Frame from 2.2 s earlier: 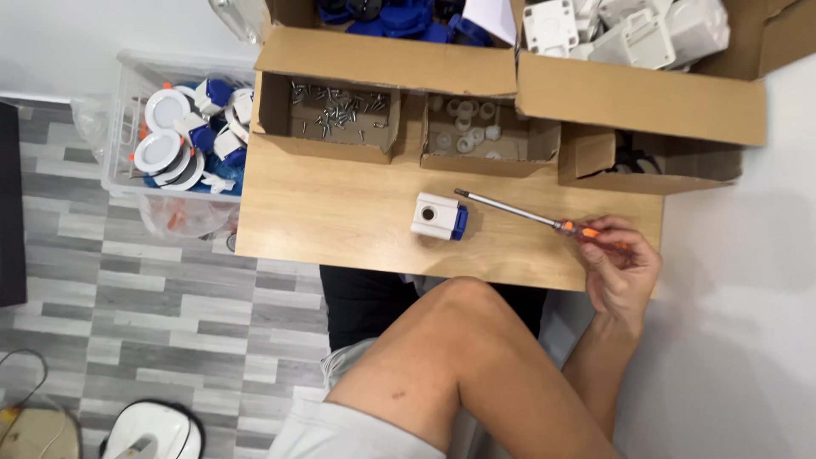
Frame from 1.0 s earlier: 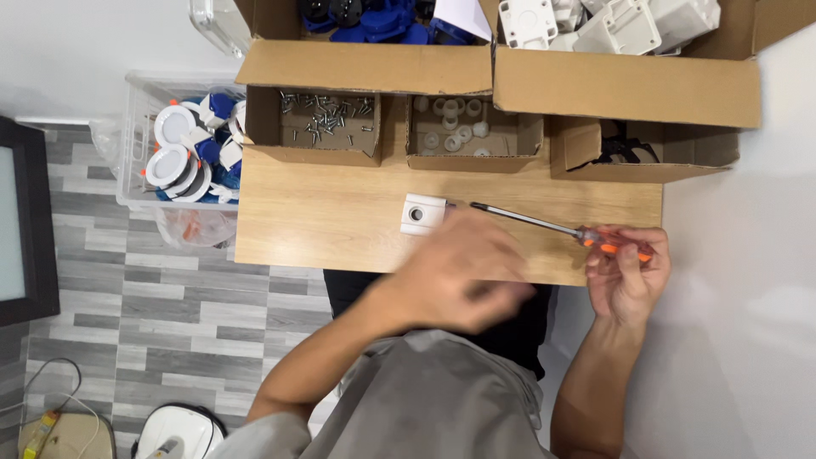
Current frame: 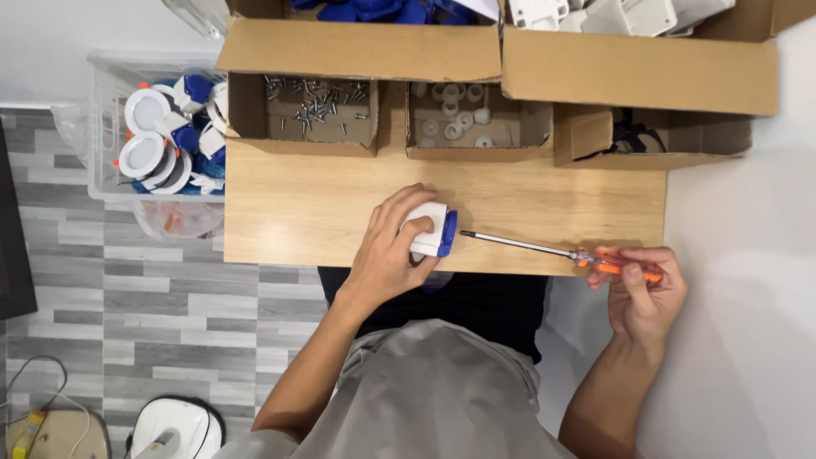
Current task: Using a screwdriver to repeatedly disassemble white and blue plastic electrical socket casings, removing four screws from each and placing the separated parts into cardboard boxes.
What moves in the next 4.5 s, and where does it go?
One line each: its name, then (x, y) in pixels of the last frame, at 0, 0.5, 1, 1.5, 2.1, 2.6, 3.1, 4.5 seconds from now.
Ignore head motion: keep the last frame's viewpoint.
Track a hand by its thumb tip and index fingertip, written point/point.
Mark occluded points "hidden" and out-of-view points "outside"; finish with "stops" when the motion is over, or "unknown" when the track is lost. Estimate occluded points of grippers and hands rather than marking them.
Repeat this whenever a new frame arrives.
orange-handled screwdriver: (562, 254) (554, 260) (549, 267) stops
left hand: (437, 249)/(429, 230) (457, 250)/(448, 216) stops
right hand: (628, 265)/(626, 260) (615, 269)/(615, 262) (604, 265)/(593, 284) (592, 280)/(593, 262) (607, 259)/(592, 256) (607, 269)/(592, 254) (591, 276)/(595, 262) (600, 262)/(592, 261)

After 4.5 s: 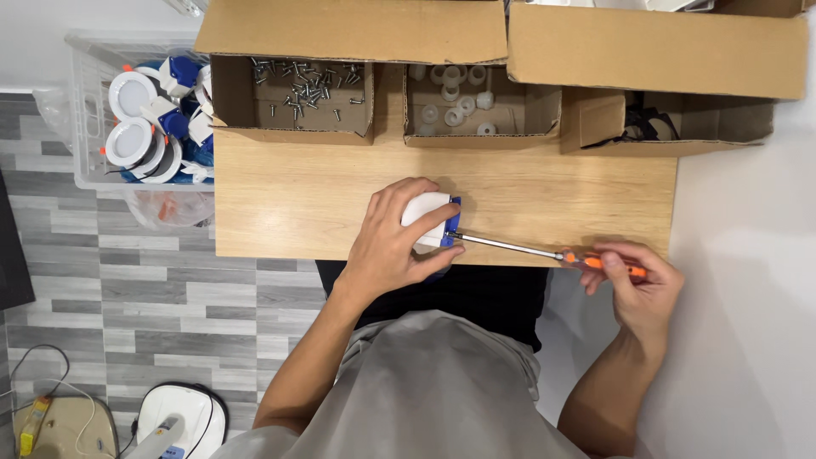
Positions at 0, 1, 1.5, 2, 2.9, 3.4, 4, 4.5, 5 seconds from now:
orange-handled screwdriver: (551, 255) (552, 256) (553, 256) (553, 260) (555, 254) (555, 256) (568, 259) (577, 256) (594, 240)
small metal screw: hidden (449, 234) (449, 234) (450, 235) (448, 235) (447, 232) (391, 183) (308, 110) hidden
left hand: (461, 244)/(455, 209) (446, 240)/(456, 208) (446, 239)/(454, 207) (446, 238)/(454, 208) (446, 235)/(454, 206) (444, 235)/(454, 209) (440, 227)/(436, 222) (320, 109)/(305, 118) (459, 236)/(443, 186)
right hand: (607, 252)/(598, 250) (600, 269)/(602, 254) (594, 274)/(607, 262) (601, 265)/(605, 256) (599, 272)/(609, 254) (610, 272)/(617, 260) (635, 283)/(640, 272) (643, 281)/(648, 271) (658, 276)/(667, 263)

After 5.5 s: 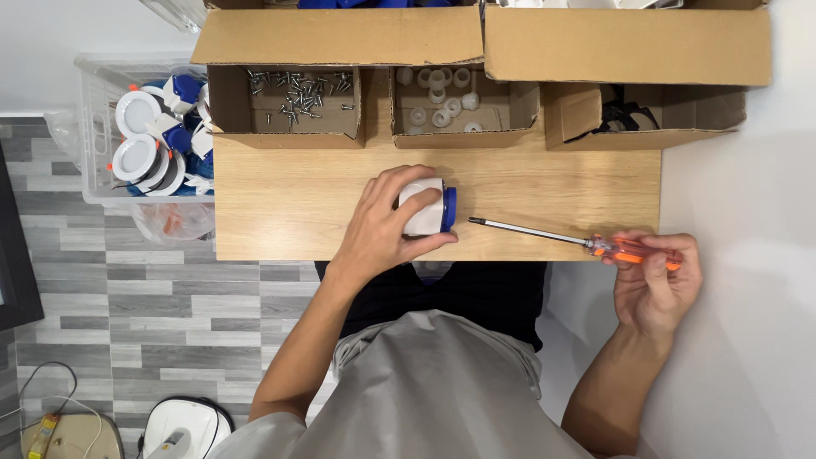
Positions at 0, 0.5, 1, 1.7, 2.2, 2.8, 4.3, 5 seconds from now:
orange-handled screwdriver: (575, 240) (559, 243) (556, 249) (548, 251) stops
left hand: (457, 235)/(436, 198) (447, 230)/(442, 213) (444, 231)/(450, 213) (443, 230)/(452, 213) (442, 232)/(453, 212) stops
right hand: (657, 253)/(650, 247) (634, 251)/(631, 246) (625, 252)/(623, 248) (589, 271)/(599, 255) (602, 247)/(589, 232) (591, 273)/(601, 250) (591, 267)/(600, 241) (591, 264)/(598, 245)

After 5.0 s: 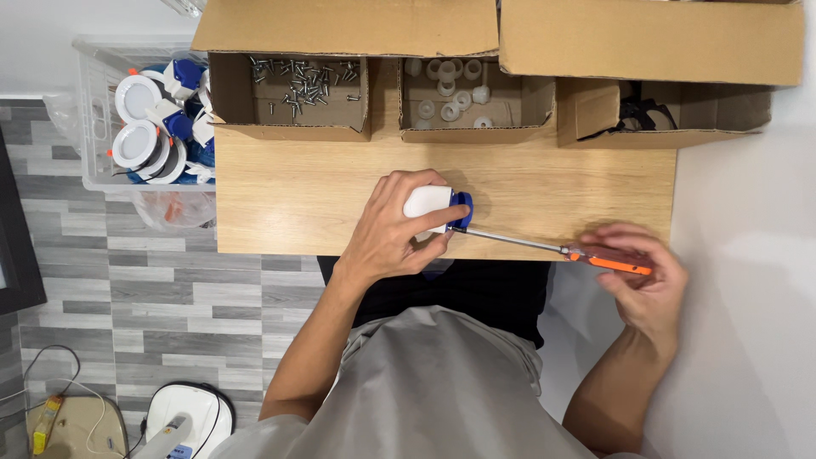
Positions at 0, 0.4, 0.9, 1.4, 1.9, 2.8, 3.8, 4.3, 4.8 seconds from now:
orange-handled screwdriver: (555, 249) (556, 252) (553, 250) (552, 251) (552, 253) (562, 253) (575, 240) (585, 223) (574, 239)
small metal screw: (450, 228) (451, 228) (450, 227) (450, 222) (448, 220) (453, 222) (302, 107) hidden hidden
left hand: (446, 228)/(465, 211) (444, 228)/(465, 212) (445, 227)/(465, 212) (443, 231)/(467, 216) (445, 235)/(467, 219) (454, 227)/(467, 216) (308, 100)/(292, 114) (459, 225)/(440, 185) (456, 213)/(446, 202)
right hand: (602, 266)/(611, 246) (606, 260)/(613, 251) (610, 248)/(603, 248) (611, 253)/(601, 243) (610, 263)/(601, 249) (615, 276)/(622, 266) (642, 262)/(645, 252) (646, 263)/(656, 246) (651, 261)/(650, 248)

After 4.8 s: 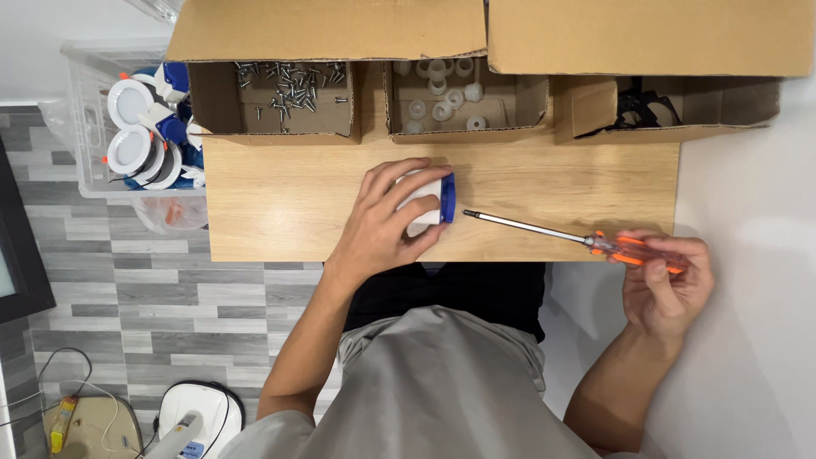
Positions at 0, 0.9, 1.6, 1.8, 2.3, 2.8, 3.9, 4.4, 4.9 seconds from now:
orange-handled screwdriver: (575, 238) (557, 236) (552, 238) (548, 243) (551, 237) (554, 234) (556, 237) stops
left hand: (450, 218)/(438, 207) (437, 216)/(454, 204) (440, 218)/(453, 206) (437, 217)/(452, 206) (437, 217)/(453, 206) (440, 217)/(453, 206) (438, 223)/(446, 208) stops
right hand: (654, 261)/(654, 247) (634, 241)/(616, 233) (603, 260)/(611, 239) (615, 235)/(601, 231) (601, 262)/(612, 236) (595, 257)/(614, 238) (596, 257)/(617, 244) (601, 249)/(613, 238) (614, 233)/(610, 227)

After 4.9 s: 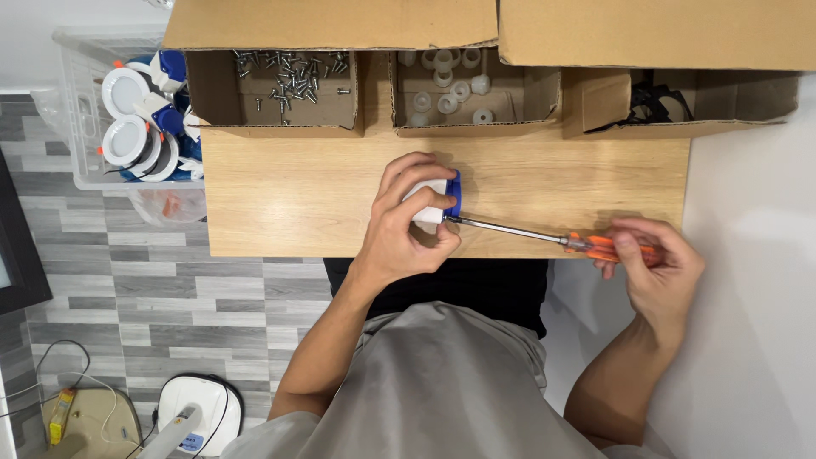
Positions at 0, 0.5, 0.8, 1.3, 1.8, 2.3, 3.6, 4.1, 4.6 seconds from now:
orange-handled screwdriver: (558, 240) (561, 232) (562, 236) (561, 240) (561, 235) (568, 236) (581, 237) (556, 206) (543, 198)
left hand: (437, 222)/(450, 207) (439, 221)/(450, 207) (440, 220)/(450, 207) (441, 220)/(451, 208) (443, 220)/(451, 207) (444, 219)/(451, 210) (446, 213)/(449, 215) (451, 212)/(449, 214) (459, 211)/(464, 212)
right hand: (621, 231)/(616, 225) (620, 245)/(626, 225) (615, 244)/(637, 220) (617, 243)/(615, 237) (633, 228)/(615, 228) (618, 260)/(641, 252) (633, 261)/(658, 255) (589, 226)/(607, 214) (561, 217)/(576, 209)

